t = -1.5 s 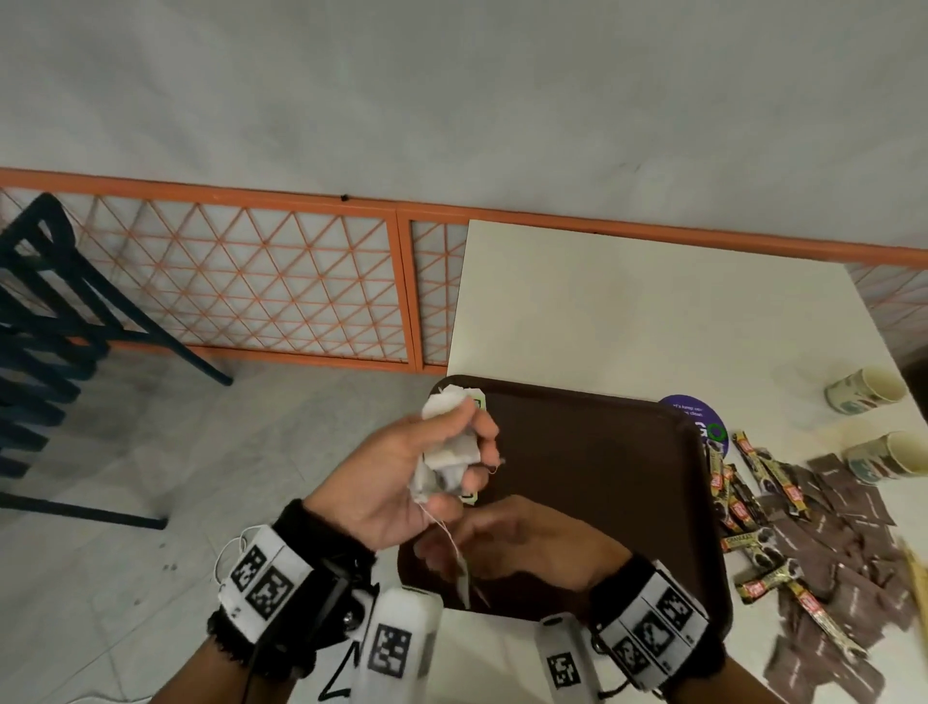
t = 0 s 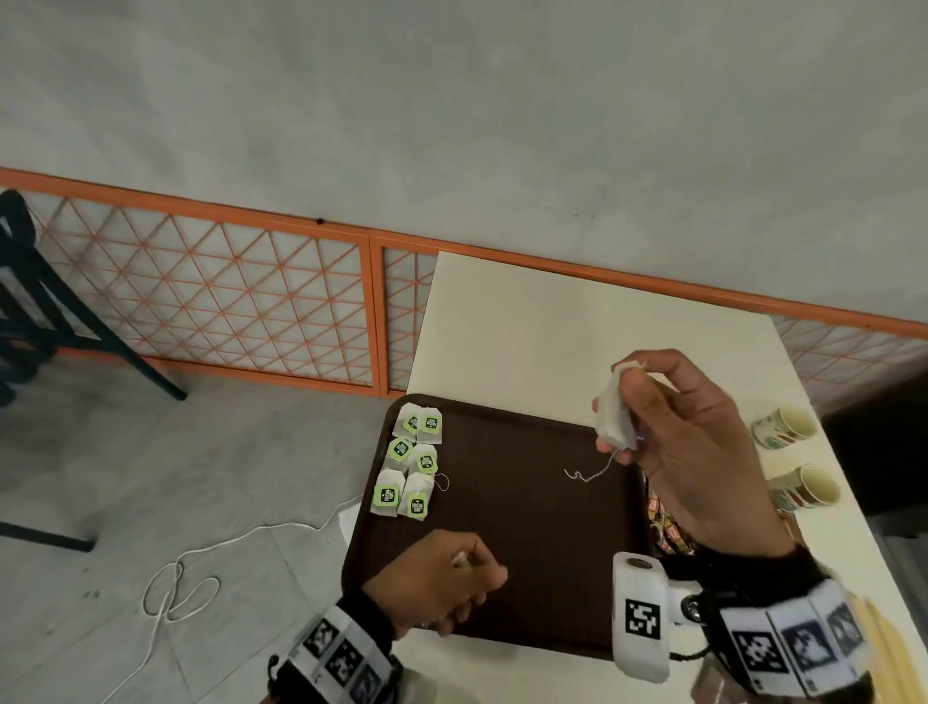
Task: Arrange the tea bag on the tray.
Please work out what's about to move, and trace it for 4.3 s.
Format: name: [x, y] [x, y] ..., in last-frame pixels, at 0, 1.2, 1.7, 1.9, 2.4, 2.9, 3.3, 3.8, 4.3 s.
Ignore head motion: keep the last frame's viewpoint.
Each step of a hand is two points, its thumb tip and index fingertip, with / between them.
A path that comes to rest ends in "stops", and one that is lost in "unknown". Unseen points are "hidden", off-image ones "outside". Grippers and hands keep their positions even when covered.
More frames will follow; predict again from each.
white tea bag without tag: [616, 414] hidden [375, 534] stops
tea bag with green tag: hidden [342, 555] [449, 537] [482, 489] [500, 499] [580, 537] [679, 485] [697, 510] [607, 518]
left hand: [511, 573]/[498, 581] [326, 484]/[388, 508] [428, 501]/[456, 497] [439, 480]/[466, 487] [500, 509]/[495, 514] [499, 539]/[502, 523] [512, 587]/[533, 586] [609, 545]/[601, 438] [514, 573]/[525, 595]
right hand: [638, 380]/[617, 376] [358, 535]/[353, 520] [462, 502]/[455, 504] [508, 475]/[491, 481] [523, 475]/[505, 470] [576, 530]/[571, 539] [682, 480]/[647, 482] [721, 521]/[688, 512] [614, 524]/[602, 530]

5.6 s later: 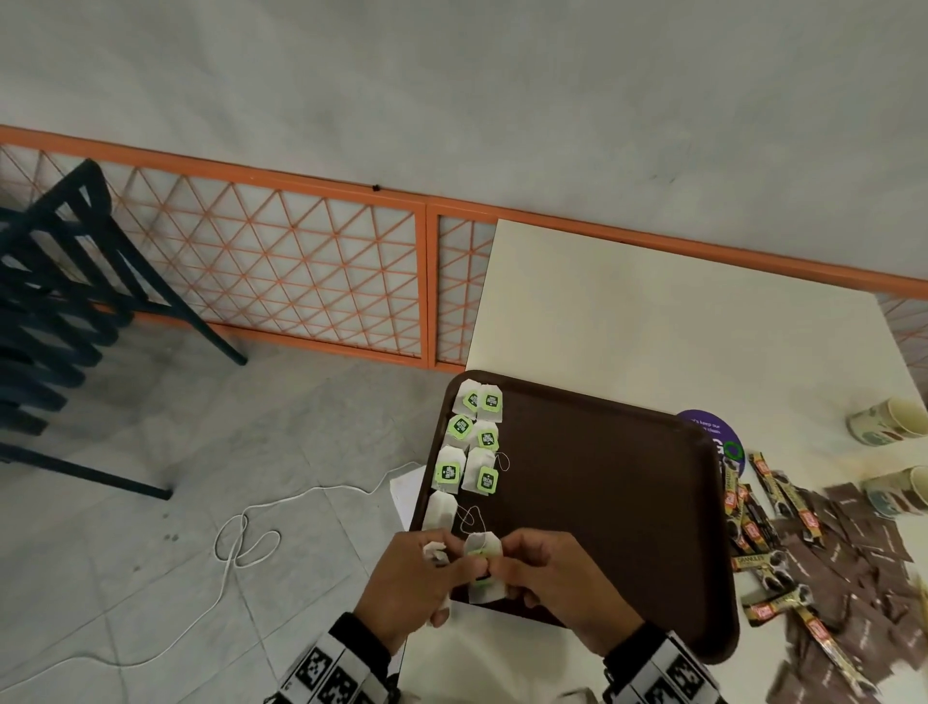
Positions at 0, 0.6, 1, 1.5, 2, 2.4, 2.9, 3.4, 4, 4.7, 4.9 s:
tea bag with green tag: [484, 566] [467, 514] [470, 515] [474, 517] stops
tea bag with green tag: hidden [417, 557] [479, 519] [498, 537] [652, 521] [855, 502] [704, 585] outside [657, 581] [660, 572] [654, 492]
tea bag with green tag: hidden hidden [461, 499] [477, 541] [526, 552] [533, 505] [551, 415] [540, 446] [586, 417] [598, 390] [603, 381]
left hand: [486, 561]/[472, 573] [433, 519]/[452, 529] [519, 496]/[536, 484] [520, 484]/[539, 479] [540, 492]/[592, 505] [560, 495]/[586, 506] [596, 402]/[631, 421] [586, 428]/[593, 488] [659, 455]/[639, 481] [647, 345]/[632, 392] [669, 310]/[634, 361]
right hand: [489, 564]/[489, 566] [472, 508]/[492, 506] [498, 533]/[458, 561] [565, 557]/[556, 559] [668, 518]/[660, 535] [883, 465]/[835, 469] [697, 571]/[718, 591] outside [642, 585]/[640, 503] [624, 435]/[629, 441] [748, 411]/[710, 415]

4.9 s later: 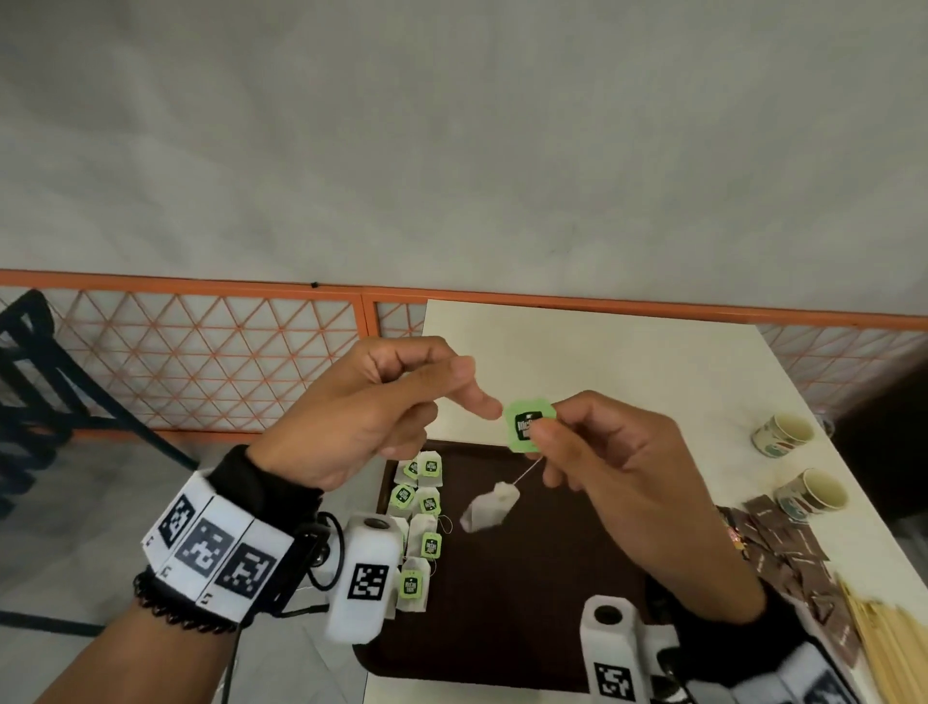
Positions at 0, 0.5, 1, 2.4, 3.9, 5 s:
tea bag with green tag: [489, 508] [555, 558] [601, 537] [554, 611] hidden [619, 603]
tea bag with green tag: [447, 426] [440, 403] [421, 430] [434, 463] [484, 442] [446, 458]
left hand: [476, 367]/[470, 408] [530, 433]/[513, 403] [489, 460]/[485, 459] [480, 466]/[495, 415] [550, 481]/[601, 407] [513, 458]/[528, 458]
right hand: [541, 433]/[528, 441] [547, 439]/[556, 444] [579, 487]/[593, 486] [552, 552]/[557, 545] [638, 492]/[623, 481] [563, 559]/[579, 559]

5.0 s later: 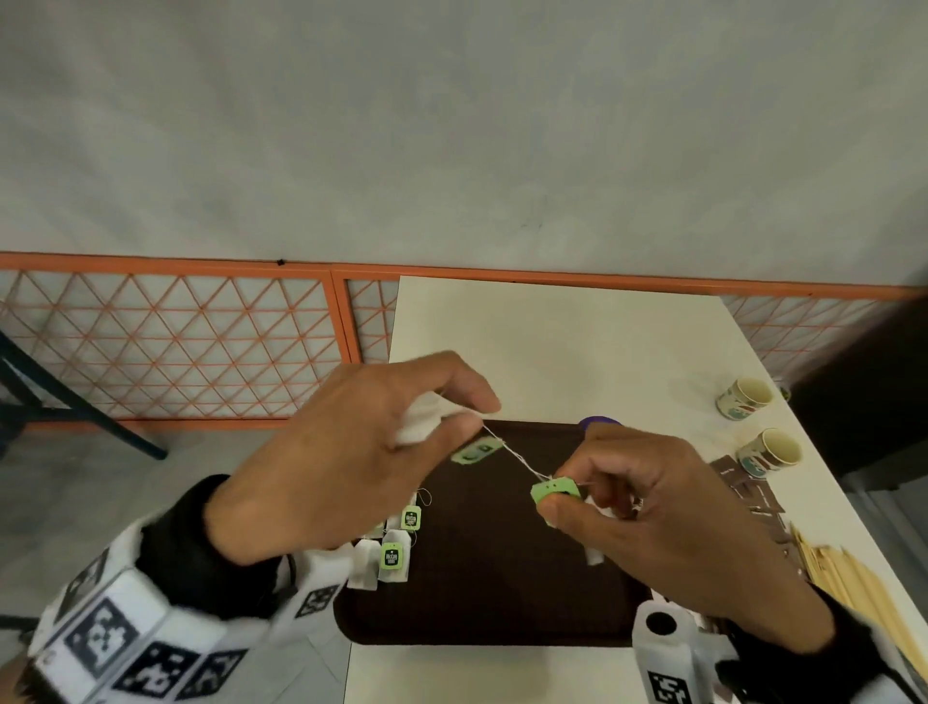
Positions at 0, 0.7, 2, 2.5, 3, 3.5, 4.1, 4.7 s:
tea bag with green tag: [593, 552] [541, 602] [522, 451] [531, 475] [455, 533] [454, 531] [467, 532] [459, 527]
tea bag with green tag: [420, 418] [307, 424] [506, 525] [461, 527] [418, 527] [414, 518] [418, 553] [424, 545]
left hand: [488, 415]/[503, 415] [342, 385]/[374, 415] [512, 539]/[497, 523] [469, 527]/[460, 514] [419, 523]/[420, 509] [419, 519]/[427, 507] [423, 562]/[440, 521] [430, 530]/[441, 517]
right hand: [539, 513]/[554, 514] [523, 539]/[525, 556] [537, 427]/[511, 433] [531, 457]/[521, 461] [459, 522]/[446, 517] [445, 526]/[438, 521] [464, 512]/[452, 518] [453, 515]/[447, 510]

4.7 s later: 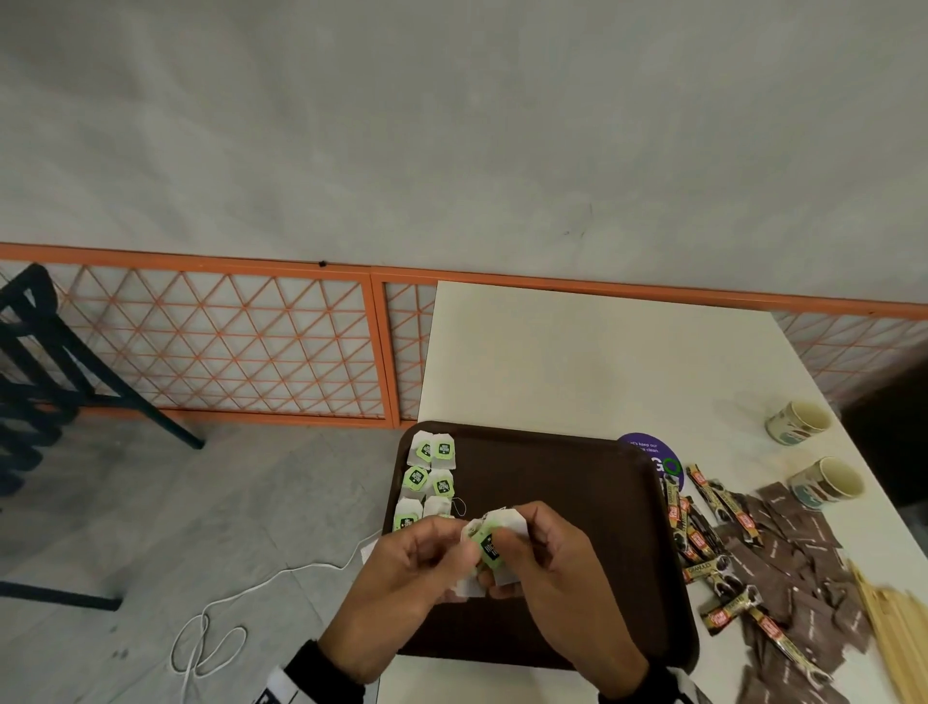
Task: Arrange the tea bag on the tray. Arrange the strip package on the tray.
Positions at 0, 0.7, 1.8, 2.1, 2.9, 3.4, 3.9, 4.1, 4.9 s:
tea bag with green tag: [505, 546] [521, 574] [447, 623] [431, 605] [424, 611] [425, 610] [422, 612] [421, 612] [450, 609]
tea bag with green tag: [470, 563] [392, 612] [406, 631] [398, 605] [396, 605] [395, 604] [395, 603] [394, 605] [422, 601]
left hand: [477, 548]/[486, 534] [411, 597]/[414, 600] [407, 618]/[416, 614] [398, 600]/[396, 599] [380, 591]/[390, 570] [391, 572]/[385, 561] [391, 576]/[383, 561] [392, 578]/[383, 566] [655, 586]/[638, 588]
right hand: [498, 533]/[492, 528] [501, 558]/[503, 572] [444, 621]/[432, 631] [427, 608]/[434, 608] [428, 613]/[445, 607] [435, 579]/[453, 579] [432, 578]/[451, 585] [425, 595]/[443, 596] outside

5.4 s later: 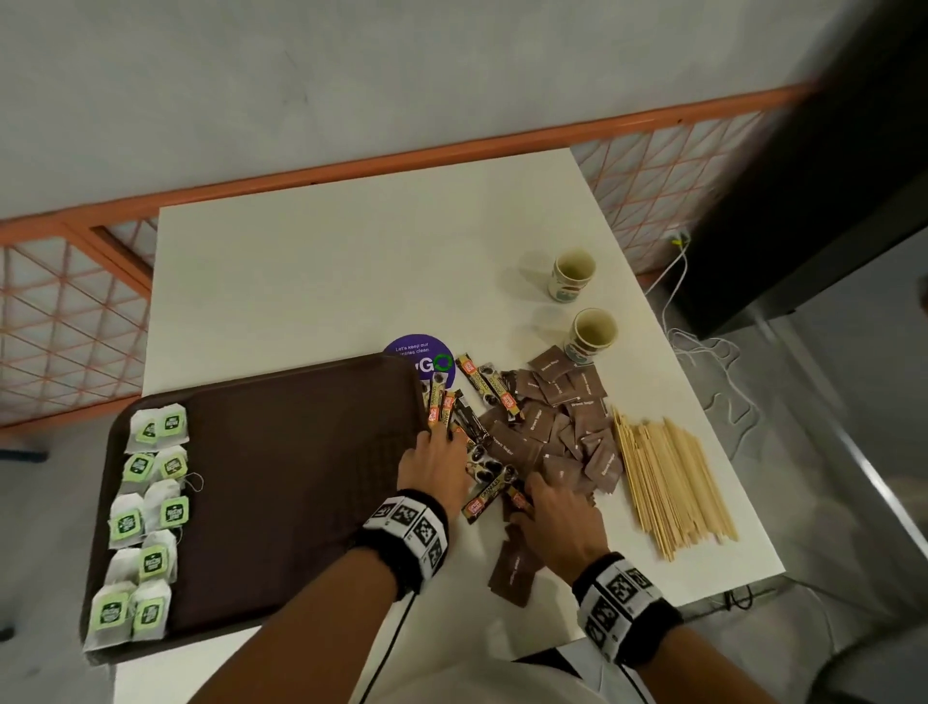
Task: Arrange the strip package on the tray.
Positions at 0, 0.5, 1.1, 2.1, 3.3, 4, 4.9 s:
bunch of strip packages: [476, 462] [457, 435] [421, 470] [420, 470] [425, 440] [490, 365] [358, 449]
bunch of strip packages: [519, 499] [526, 446] [447, 383] hidden [474, 360] [529, 374] [502, 378]
left hand: [471, 469]/[460, 434] [470, 435]/[473, 448] [446, 484]/[418, 483] [432, 481]/[416, 480] [446, 437]/[431, 462] [462, 367]/[470, 360] [391, 422]/[388, 434]
right hand: [514, 507]/[526, 481] [520, 446]/[530, 467] [452, 392]/[439, 386] [479, 403]/[467, 378] [492, 366]/[499, 353] [544, 383]/[537, 356] [496, 395]/[511, 412]

